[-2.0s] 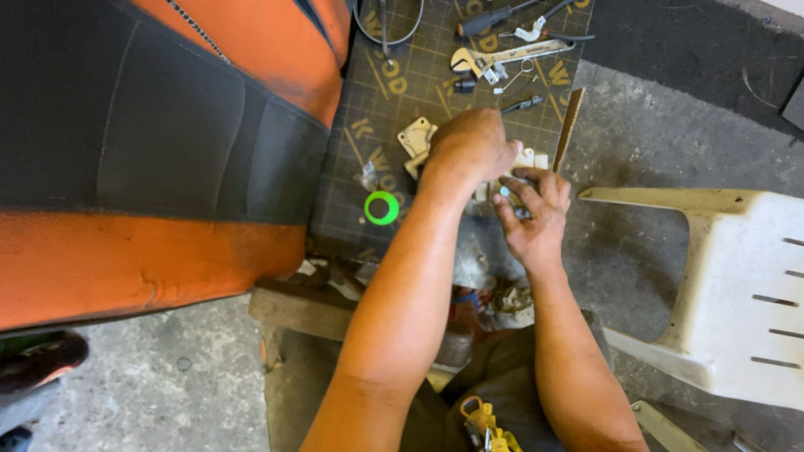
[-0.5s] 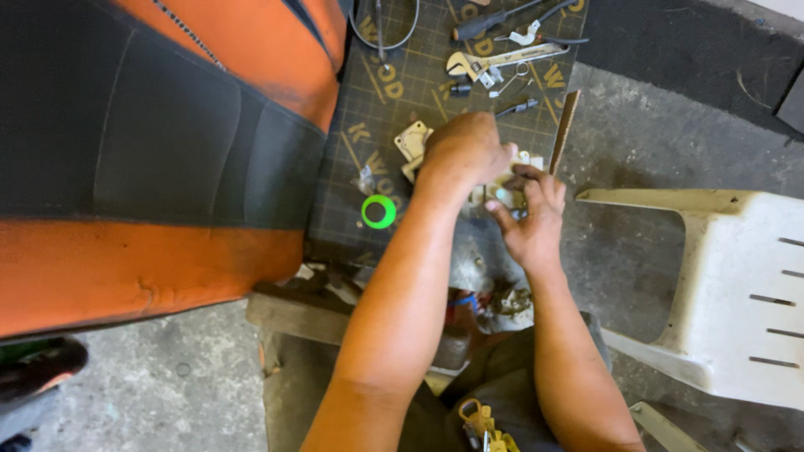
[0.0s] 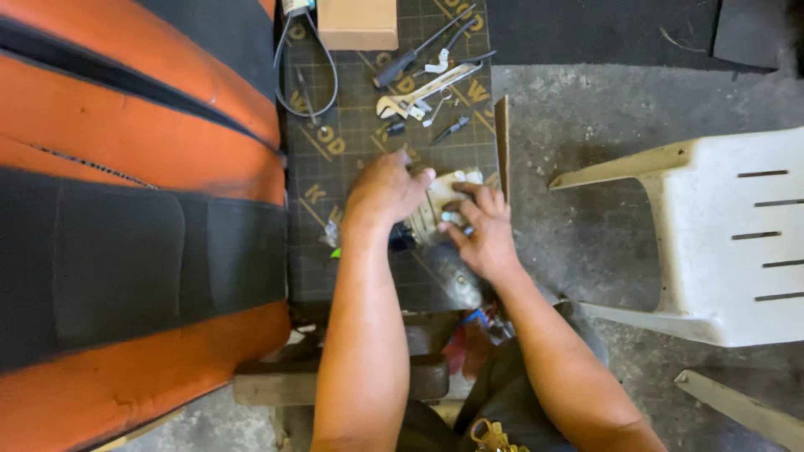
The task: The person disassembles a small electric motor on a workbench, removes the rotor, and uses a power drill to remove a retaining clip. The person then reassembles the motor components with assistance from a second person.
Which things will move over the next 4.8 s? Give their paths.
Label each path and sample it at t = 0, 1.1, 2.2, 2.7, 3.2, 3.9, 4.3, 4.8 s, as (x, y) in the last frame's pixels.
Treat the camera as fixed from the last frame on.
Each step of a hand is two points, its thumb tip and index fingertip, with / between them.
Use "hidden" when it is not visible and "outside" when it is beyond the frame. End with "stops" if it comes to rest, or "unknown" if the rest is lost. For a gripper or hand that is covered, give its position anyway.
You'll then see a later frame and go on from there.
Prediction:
metal motor body with pulley: (436, 208) (435, 212) (436, 211) (440, 212) (432, 205) (447, 203) (445, 199) (456, 200)
round metal clutch plate: (394, 235) (396, 241) (400, 239) hidden hidden (409, 201) (404, 198) (416, 176)
left hand: (432, 174)/(409, 162) (433, 181)/(407, 171) (434, 178)/(411, 166) (436, 182)/(414, 166) (410, 166)/(373, 167) (424, 181)/(394, 177) (418, 176)/(384, 179) (439, 196)/(402, 160)
right hand: (444, 229)/(446, 208) (443, 233)/(441, 211) (443, 231)/(441, 210) (444, 233)/(441, 216) (469, 183)/(504, 178) (489, 174)/(454, 186) (500, 169)/(450, 189) (508, 187)/(464, 199)

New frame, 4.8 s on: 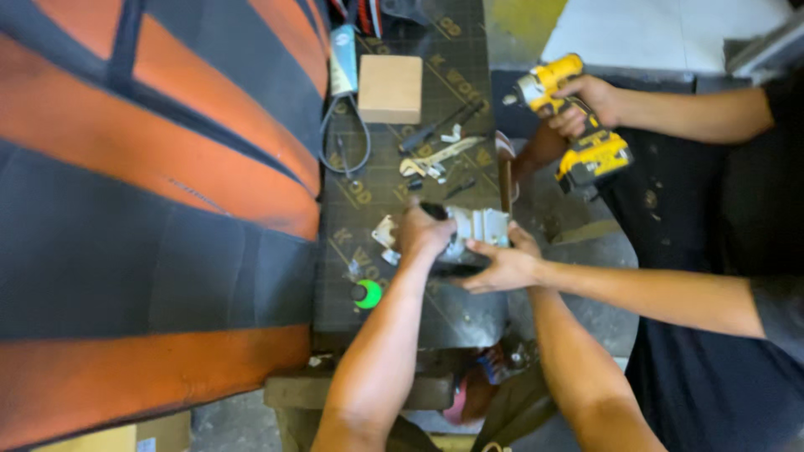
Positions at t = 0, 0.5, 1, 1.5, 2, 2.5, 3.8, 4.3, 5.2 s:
metal motor body with pulley: (469, 234) (490, 238) (483, 232) (490, 232) (487, 231) (488, 231) (491, 231) (493, 240) (495, 228)
round metal clutch plate: (435, 216) (472, 211) (487, 210) (496, 216) (496, 210) (497, 213) (496, 213) (498, 223) (501, 209)
left hand: (454, 226)/(423, 202) (493, 226)/(472, 185) (456, 190)/(474, 192) (453, 188)/(482, 194) (469, 194)/(472, 190) (471, 197)/(481, 192) (476, 192)/(479, 189) (481, 203)/(477, 203) (474, 211)/(466, 208)
right hand: (511, 223)/(475, 238) (496, 212)/(455, 234) (483, 207)/(464, 226) (525, 198)/(478, 214) (514, 198)/(482, 207) (509, 204)/(486, 206) (519, 227)/(511, 213) (540, 224)/(515, 221) (529, 206)/(515, 220)

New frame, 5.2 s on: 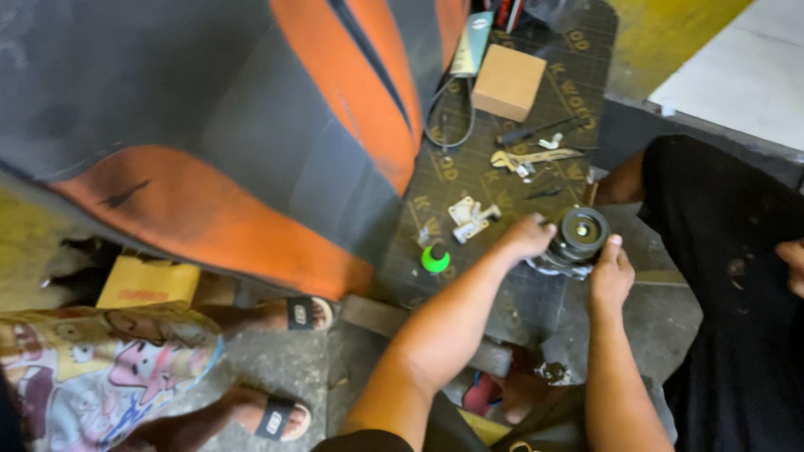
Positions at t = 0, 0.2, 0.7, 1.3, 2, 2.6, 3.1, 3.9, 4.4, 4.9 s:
metal motor body with pulley: (569, 246) (569, 244) (579, 240) (569, 249) (560, 262) (574, 237) (572, 235) (564, 252) (569, 246) (574, 245)
round metal clutch plate: (583, 230) (582, 228) (569, 217) (575, 228) (582, 238) hidden hidden (596, 233) (597, 236) (593, 228)
left hand: (555, 223)/(545, 220) (554, 212)/(540, 208) (556, 211)/(549, 222) (553, 216)/(548, 209) (549, 227)/(543, 221) (544, 226)/(543, 214) (547, 223)/(554, 202) (563, 257)/(579, 203) (566, 262)/(585, 204) (564, 266)/(573, 195)
right hand: (616, 235)/(593, 245) (616, 237)/(596, 244) (613, 233)/(592, 238) (610, 228)/(552, 239) (598, 251)/(562, 242) (609, 227)/(552, 227) (586, 248)/(590, 237) (597, 253)/(599, 239) (578, 254)/(621, 233) (570, 246)/(605, 214)

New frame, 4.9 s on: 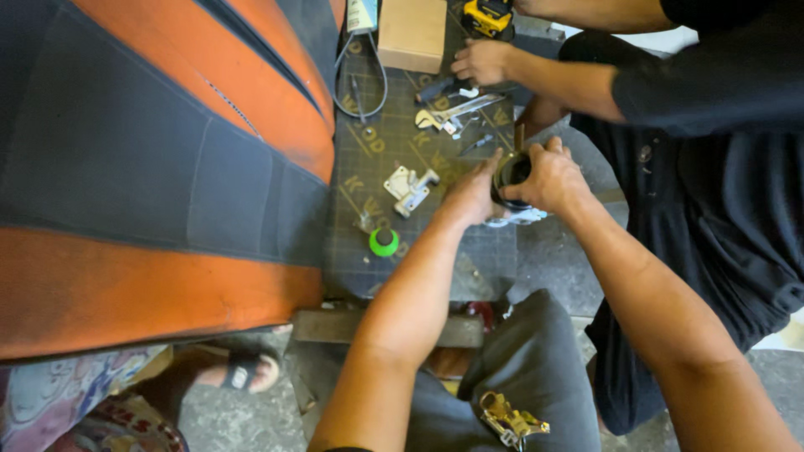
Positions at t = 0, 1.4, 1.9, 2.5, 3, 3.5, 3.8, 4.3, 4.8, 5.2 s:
round metal clutch plate: (518, 177) (603, 198) (560, 230) (463, 237) (447, 239) stops
left hand: (506, 219)/(495, 147) (505, 186)/(495, 163) (531, 176)/(528, 189) (460, 195)/(440, 199) (460, 191)/(441, 185) (464, 188)/(444, 179) (468, 194)/(452, 182) (468, 196)/(449, 186) (426, 154)/(417, 158) (386, 121)/(383, 119)
right hand: (505, 198)/(528, 157) (637, 172)/(593, 167) (584, 205)/(535, 199) (475, 244)/(462, 239) (454, 245)/(460, 247) (499, 257)/(496, 262) (493, 248)/(489, 249) stops

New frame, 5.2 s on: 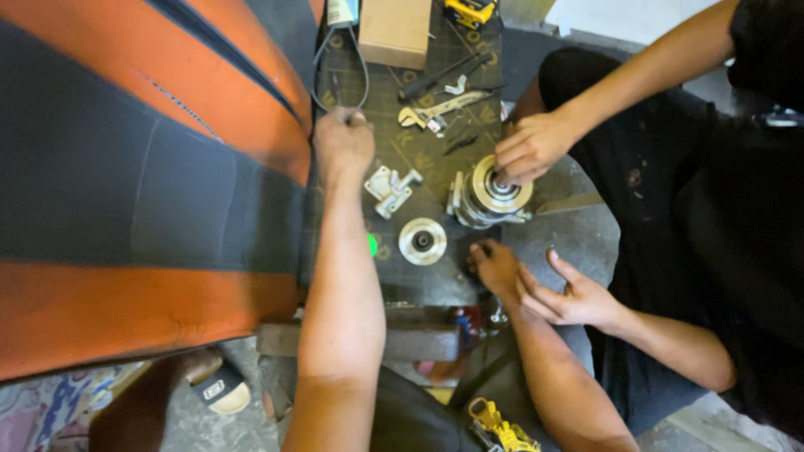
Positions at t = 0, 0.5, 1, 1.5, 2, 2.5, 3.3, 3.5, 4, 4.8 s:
black-handled snap ring pliers: (460, 79) (460, 79) (460, 79) (460, 79) (462, 86) (455, 65) (562, 168) (596, 166) (577, 169) (575, 174)
left hand: (362, 114)/(359, 112) (411, 132)/(404, 131) (422, 132)/(415, 133) (419, 124)/(413, 124) (416, 139)/(401, 140) (421, 139)/(404, 140) (534, 210)/(528, 174) (500, 225)/(505, 159) (497, 219)/(504, 173) (498, 217)/(506, 178)
right hand: (473, 247)/(473, 248) (476, 248)/(474, 248) (468, 247)/(468, 246) (454, 208)/(458, 196) (476, 94)/(478, 92) (464, 75)/(470, 76) (626, 140)/(615, 103) (660, 152)/(664, 116) (620, 163)/(641, 134) (617, 167)/(639, 137)

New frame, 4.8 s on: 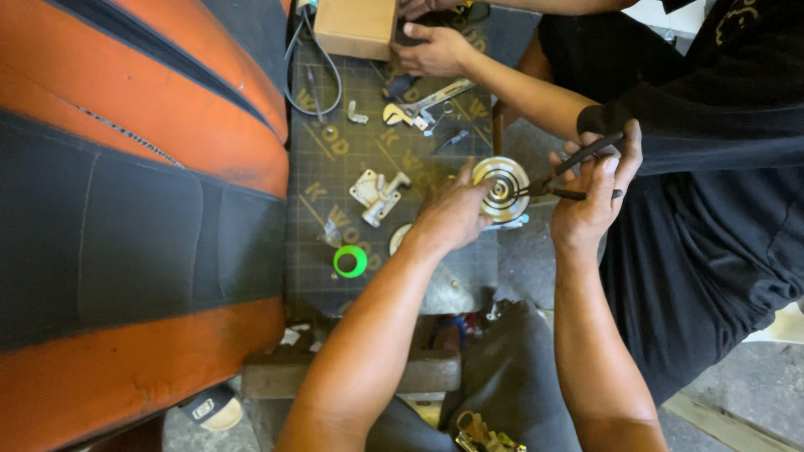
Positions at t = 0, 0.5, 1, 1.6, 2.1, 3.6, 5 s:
black-handled snap ring pliers: (565, 180) (560, 178) (564, 177) (555, 173) (550, 178) (548, 196) (552, 191)
right hand: (614, 165)/(636, 127) (610, 164)/(635, 125) (615, 160)/(635, 127) (590, 146)/(606, 122) (568, 160)/(614, 131) (600, 184)/(618, 168) (607, 176)/(620, 158)

